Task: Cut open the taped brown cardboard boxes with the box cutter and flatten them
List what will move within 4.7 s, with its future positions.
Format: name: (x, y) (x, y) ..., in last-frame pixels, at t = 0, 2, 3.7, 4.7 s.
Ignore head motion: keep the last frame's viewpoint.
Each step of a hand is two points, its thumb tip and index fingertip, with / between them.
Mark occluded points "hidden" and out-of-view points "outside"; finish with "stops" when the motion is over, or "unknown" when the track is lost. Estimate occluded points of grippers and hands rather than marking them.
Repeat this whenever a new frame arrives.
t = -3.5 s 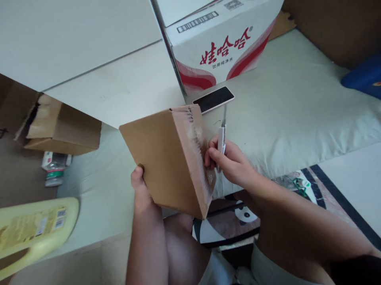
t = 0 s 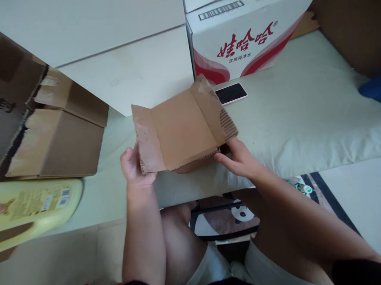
taped brown cardboard box: (182, 128) (173, 136) hidden hidden
brown cardboard box with torn tape: (58, 144) (58, 144) (58, 144) (62, 151)
left hand: (127, 145)/(144, 137) (127, 149)/(146, 144) (113, 145)/(127, 149) (58, 194)/(68, 197)
right hand: (213, 155)/(215, 150) (225, 137)/(230, 137) (278, 75)/(274, 78) (62, 183)/(31, 177)

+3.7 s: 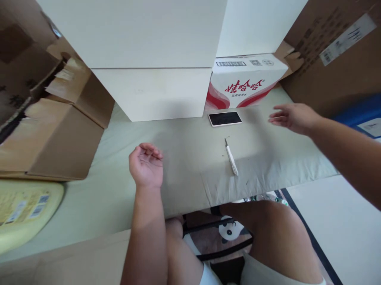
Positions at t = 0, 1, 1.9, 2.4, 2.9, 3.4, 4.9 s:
brown cardboard box with torn tape: (51, 141) (55, 148) (194, 162) (201, 167) (186, 156) (180, 152) (187, 144)
left hand: (139, 145)/(148, 151) (54, 195)/(70, 198) (113, 154)/(127, 151) (177, 147)/(168, 139) (143, 151)/(149, 145) unknown
right hand: (268, 112)/(266, 113) (49, 184)/(9, 174) (233, 158)/(228, 162) (238, 169)/(220, 173) (227, 152)/(223, 149) (220, 155)/(211, 146) (223, 166)/(224, 139)

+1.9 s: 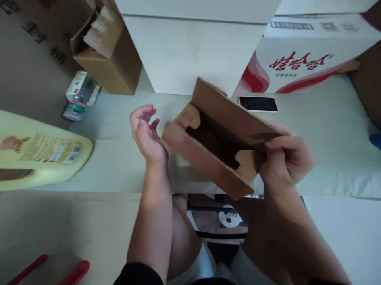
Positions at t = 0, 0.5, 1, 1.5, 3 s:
brown cardboard box with torn tape: (217, 142) (224, 149) (207, 136) (201, 130) (212, 123)
left hand: (138, 114)/(150, 115) (202, 121)/(194, 111) (165, 120)/(172, 115) unknown
right hand: (271, 145)/(262, 149) (274, 160)/(247, 160) (256, 139)/(252, 135) (248, 142)/(237, 130) (252, 153)/(262, 121)

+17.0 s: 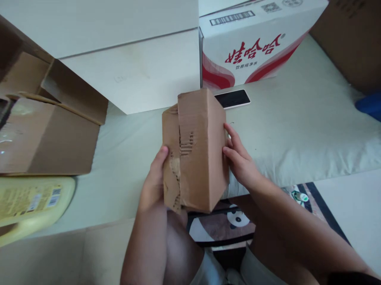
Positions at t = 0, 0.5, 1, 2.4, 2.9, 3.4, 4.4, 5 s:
white box cutter: hidden hidden hidden hidden (241, 150) (240, 152) (234, 156) (229, 149)
brown cardboard box with torn tape: (195, 152) (195, 134) (199, 128) hidden (189, 140) stops
left hand: (164, 145)/(183, 150) (162, 132)/(166, 136) (165, 150)/(174, 128) unknown
right hand: (223, 148)/(225, 123) (224, 145)/(217, 127) (221, 146)/(219, 123) (229, 154)/(220, 153) (237, 142)/(234, 135) (239, 136)/(239, 141) (229, 148)/(219, 147) (225, 150)/(216, 147)

